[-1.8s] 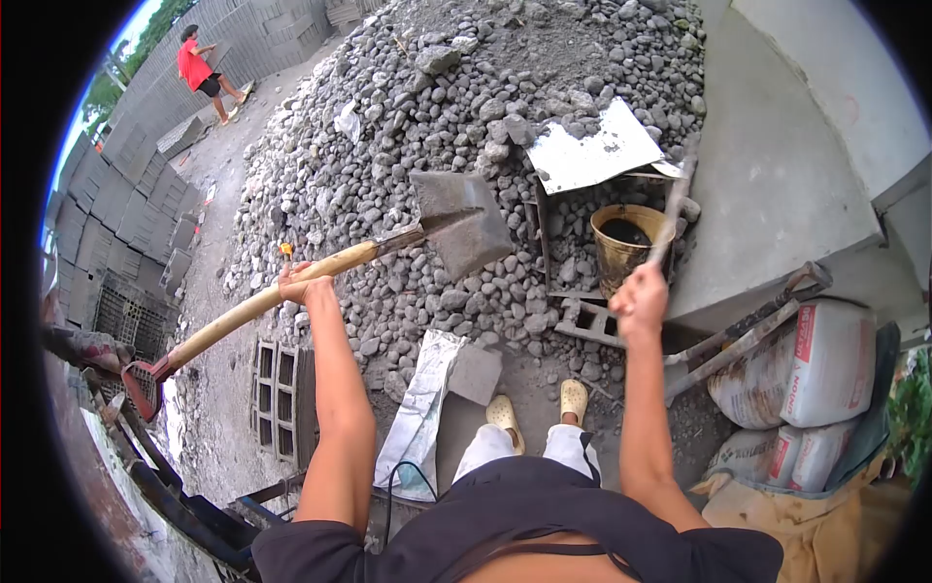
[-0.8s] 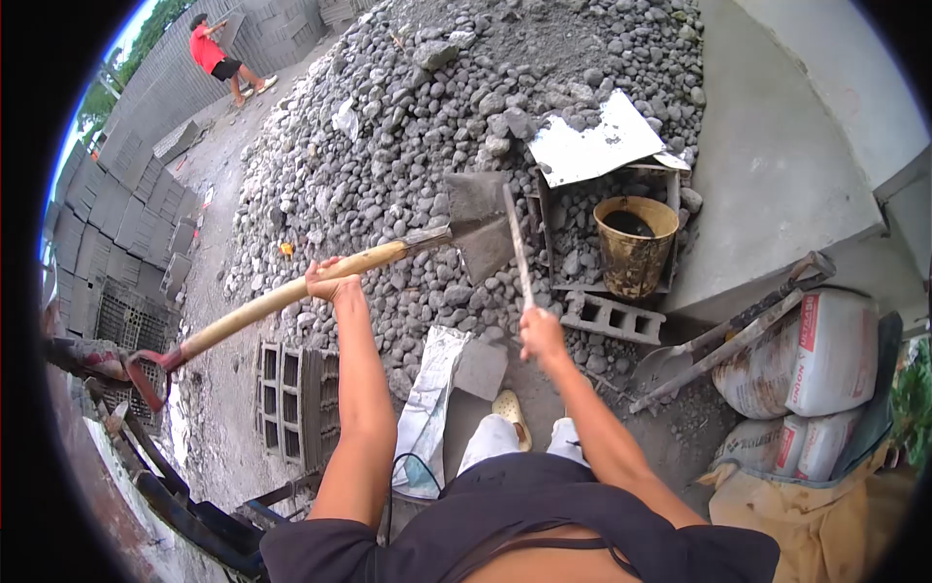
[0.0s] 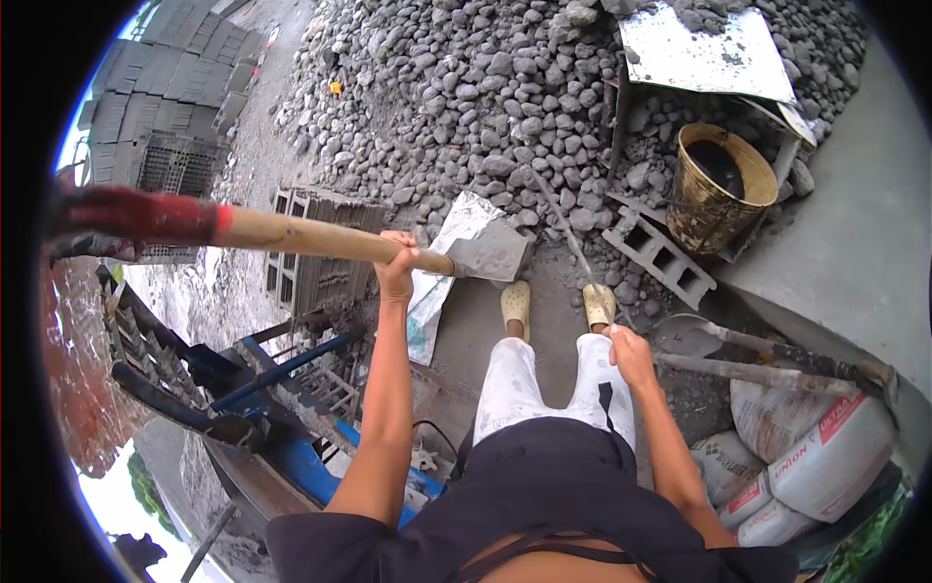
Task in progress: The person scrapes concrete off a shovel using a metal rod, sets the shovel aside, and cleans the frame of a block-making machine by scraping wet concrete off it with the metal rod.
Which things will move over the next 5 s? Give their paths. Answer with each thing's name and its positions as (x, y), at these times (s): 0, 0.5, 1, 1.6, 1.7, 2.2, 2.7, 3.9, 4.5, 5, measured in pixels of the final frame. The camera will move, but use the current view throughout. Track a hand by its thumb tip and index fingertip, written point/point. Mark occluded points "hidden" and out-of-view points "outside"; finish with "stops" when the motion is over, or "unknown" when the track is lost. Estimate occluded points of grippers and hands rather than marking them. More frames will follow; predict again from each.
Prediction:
square shovel with wooden shaft and red grip: (414, 258) (445, 379) (499, 418) (491, 416) (491, 417) (487, 419) (488, 418) (443, 391) (466, 350) (411, 336)
thin metal rod: (572, 242) (557, 303) (524, 308) (531, 329) (518, 305) (525, 318) (532, 317) (536, 303) (547, 323) (534, 317)
left hand: (406, 253)/(394, 243) (430, 401)/(414, 400) (506, 441)/(488, 443) (501, 441)/(482, 442) (501, 442)/(481, 443) (497, 441)/(478, 442) (499, 444)/(480, 443) (453, 421)/(437, 414) (468, 382)/(460, 369) (397, 373)/(373, 353)
right hand: (615, 327)/(607, 337) (584, 333)/(581, 317) (543, 341)/(549, 332) (550, 359)/(553, 344) (539, 339)/(541, 323) (543, 346)/(546, 336) (558, 350)/(559, 337) (571, 339)/(569, 322) (583, 358)/(581, 345) (568, 361)/(569, 346)

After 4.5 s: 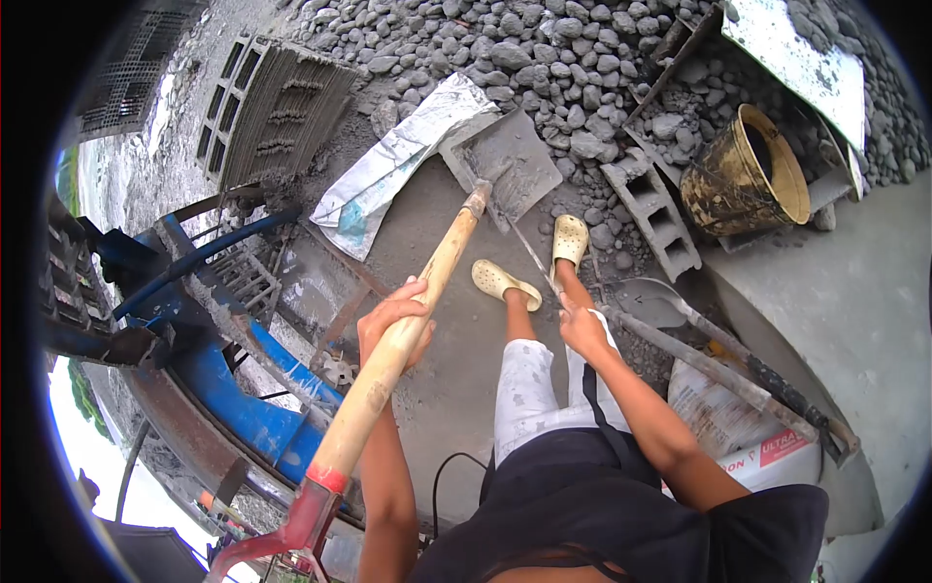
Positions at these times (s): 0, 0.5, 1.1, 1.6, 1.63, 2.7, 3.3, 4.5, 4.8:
square shovel with wooden shaft and red grip: (434, 277) (364, 257) (356, 259) (394, 279) (395, 282) (389, 351) (382, 338) (391, 332) (389, 332)
thin metal rod: (530, 254) (524, 245) (475, 264) (476, 277) (468, 280) (486, 300) (476, 284) (475, 275) (481, 281)
left hand: (428, 323)/(421, 305) (329, 325)/(289, 285) (345, 304)/(319, 277) (380, 327)/(349, 309) (380, 331)/(350, 313) (389, 382)/(372, 372) (381, 377)/(365, 369) stops
right hand: (565, 309)/(564, 291) (556, 313)/(557, 293) (508, 328)/(504, 308) (482, 337)/(484, 318) (478, 339)/(479, 321) (518, 354)/(513, 328) (507, 330)/(505, 308) (507, 332)/(502, 306) (507, 338)/(503, 314)

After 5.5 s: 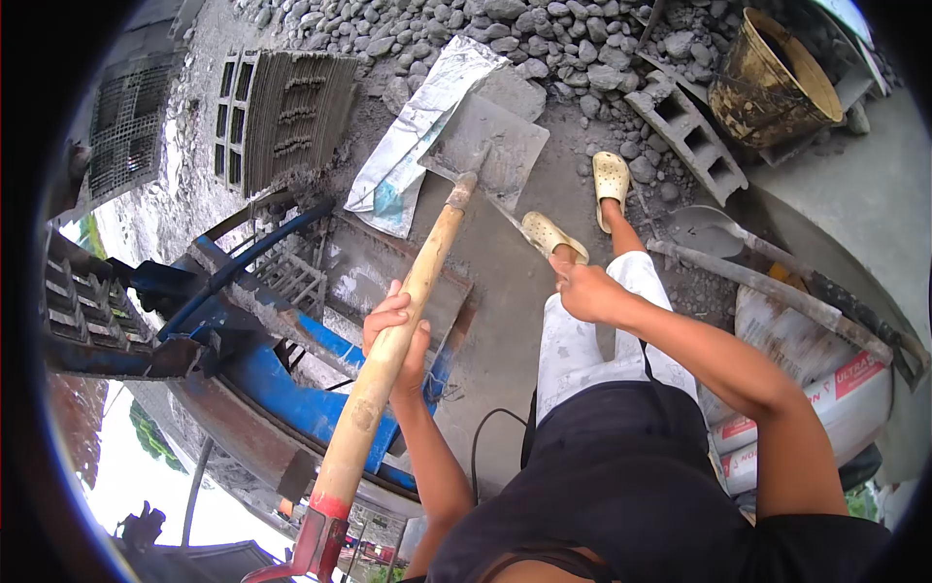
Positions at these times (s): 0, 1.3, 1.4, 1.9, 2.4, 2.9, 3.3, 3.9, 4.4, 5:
right hand: (561, 280)/(551, 253) (562, 279)/(559, 255) (562, 278)/(558, 254) (564, 285)/(560, 260) (558, 281)/(554, 257) (575, 284)/(571, 262) (570, 289)/(561, 262) (551, 285)/(551, 264) (571, 289)/(563, 265) (582, 294)/(571, 267)

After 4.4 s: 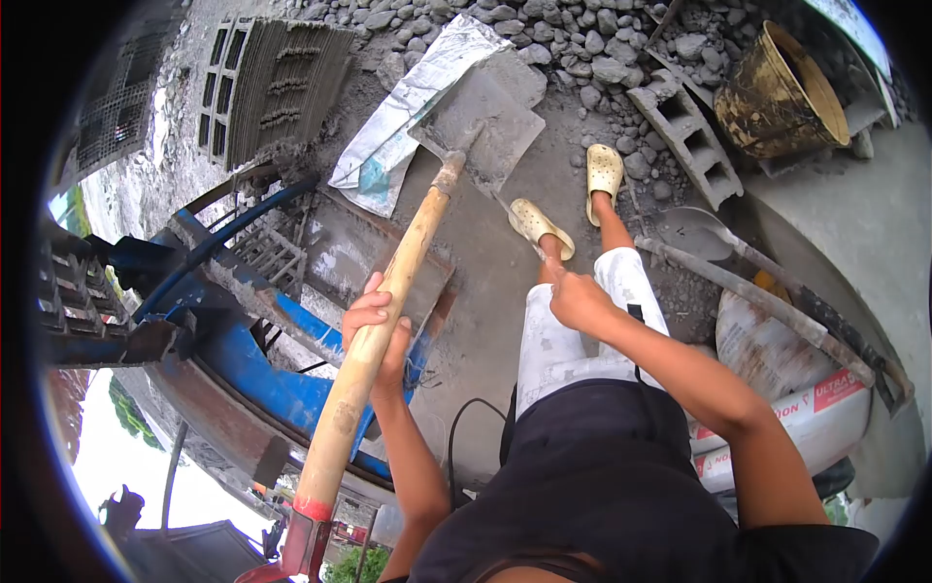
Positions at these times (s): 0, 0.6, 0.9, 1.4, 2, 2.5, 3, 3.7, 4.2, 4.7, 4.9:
square shovel with wooden shaft and red grip: (403, 262) (410, 260) (413, 263) (407, 259) (409, 264) (416, 238) (438, 217) (462, 192) (455, 188) stops
thin metal rod: (524, 232) (529, 232) (531, 203) (549, 236) (540, 219) (557, 208) (566, 196) (568, 158) (549, 162) (545, 175) (559, 140)
left hand: (404, 319)/(383, 315) (411, 318)/(389, 314) (414, 318)/(393, 313) (408, 313)/(385, 306) (410, 307)/(386, 298) (411, 277)/(386, 260) (433, 273)/(403, 253) (452, 255)/(418, 237) (438, 261)/(402, 248) (435, 256)/(395, 242) (437, 257)/(394, 245)
right hand: (562, 286)/(555, 260) (573, 293)/(563, 264) (565, 261)/(563, 241) (580, 286)/(583, 269) (596, 305)/(594, 270) (607, 284)/(594, 248) (608, 265)/(597, 234) (581, 209)/(577, 189) (567, 217)/(566, 195) (557, 229)/(559, 205) (559, 196)/(565, 176)

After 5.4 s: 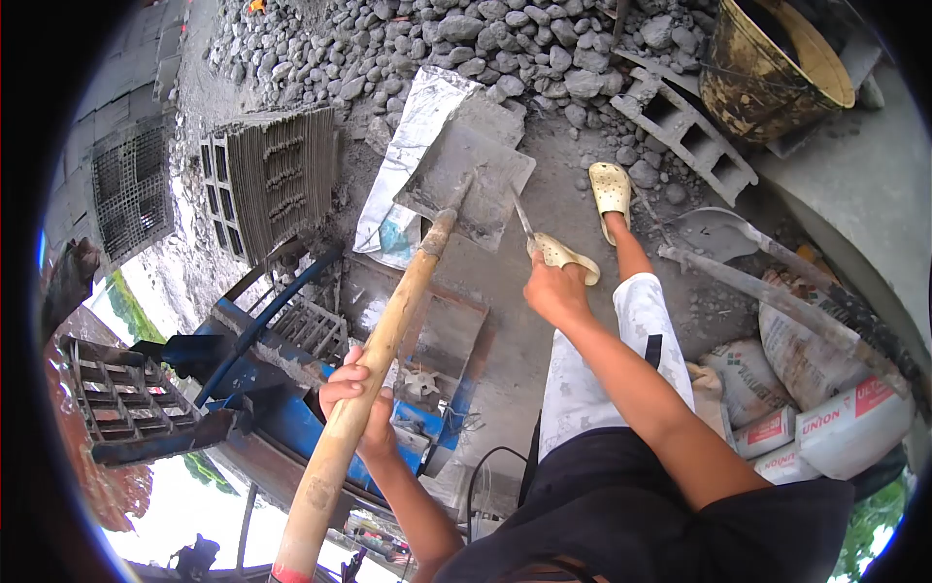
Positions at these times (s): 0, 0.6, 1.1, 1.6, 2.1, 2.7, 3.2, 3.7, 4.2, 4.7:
square shovel with wooden shaft and red grip: (390, 325) (386, 325) (390, 313) (384, 315) (381, 318) (380, 331) (371, 338) (369, 343) (367, 340) (364, 336)
thin metal rod: (524, 219) (507, 186) (494, 200) (490, 203) (510, 171) (474, 220) (488, 215) (477, 210) (459, 241) (442, 226)
left hand: (390, 391)/(356, 388) (384, 389)/(351, 387) (385, 388)/(349, 386) (380, 386)/(346, 383) (380, 386)/(345, 382) (385, 398)/(353, 395) (379, 400)/(351, 399) (377, 400)/(351, 400) (375, 400)/(347, 398) (369, 400)/(342, 395)
right hand: (541, 266)/(545, 244) (526, 250)/(528, 225) (515, 257)/(516, 231) (515, 259)/(512, 232) (527, 230)/(527, 202) (511, 270)/(506, 243) (525, 273)/(516, 247) (514, 257)/(506, 232) (507, 283)/(499, 256) (489, 267)/(480, 244)

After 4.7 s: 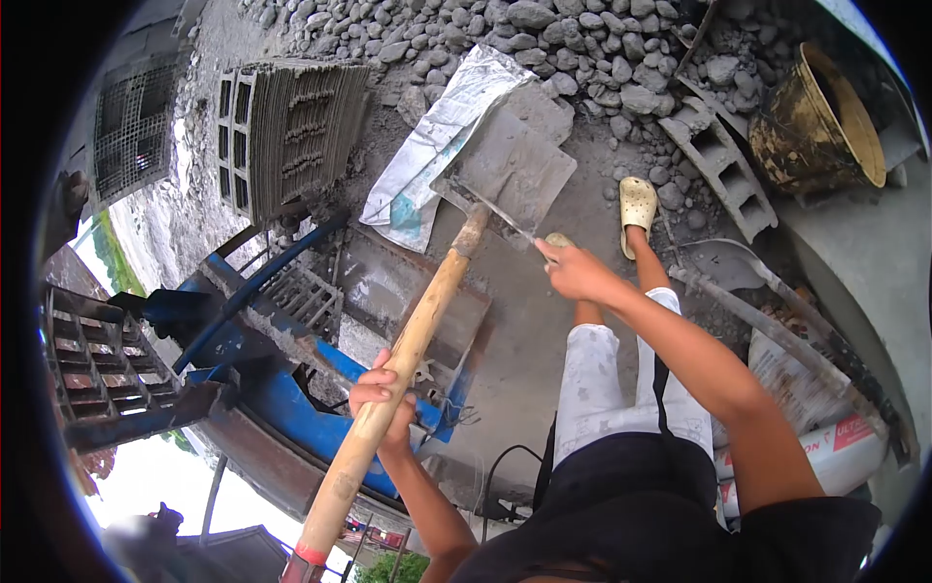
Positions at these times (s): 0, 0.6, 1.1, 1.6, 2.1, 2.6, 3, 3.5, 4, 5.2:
square shovel with wooden shaft and red grip: (418, 326) (416, 322) (414, 323) (402, 336) (402, 337) (405, 333) (412, 336) (418, 341) (427, 355) (438, 339)
thin metal rod: (504, 216) (507, 230) (492, 214) (550, 131) (504, 238) (508, 181) (525, 197) (530, 237) (514, 234) (580, 211)
left hand: (418, 399)/(384, 392) (413, 397)/(378, 390) (405, 395)/(373, 389) (399, 396)/(369, 391) (395, 392)/(364, 387) (397, 394)/(368, 390) (410, 397)/(380, 395) (419, 401)/(388, 400) (434, 408)/(404, 406) (439, 397)/(411, 398)
right hand: (549, 268)/(538, 242) (556, 275)/(539, 246) (542, 265)/(528, 238) (564, 253)/(570, 212) (565, 280)/(548, 248) (576, 275)/(559, 240) (596, 271)/(578, 238) (606, 280)/(585, 259) (584, 275)/(556, 249) (610, 250)/(614, 256)

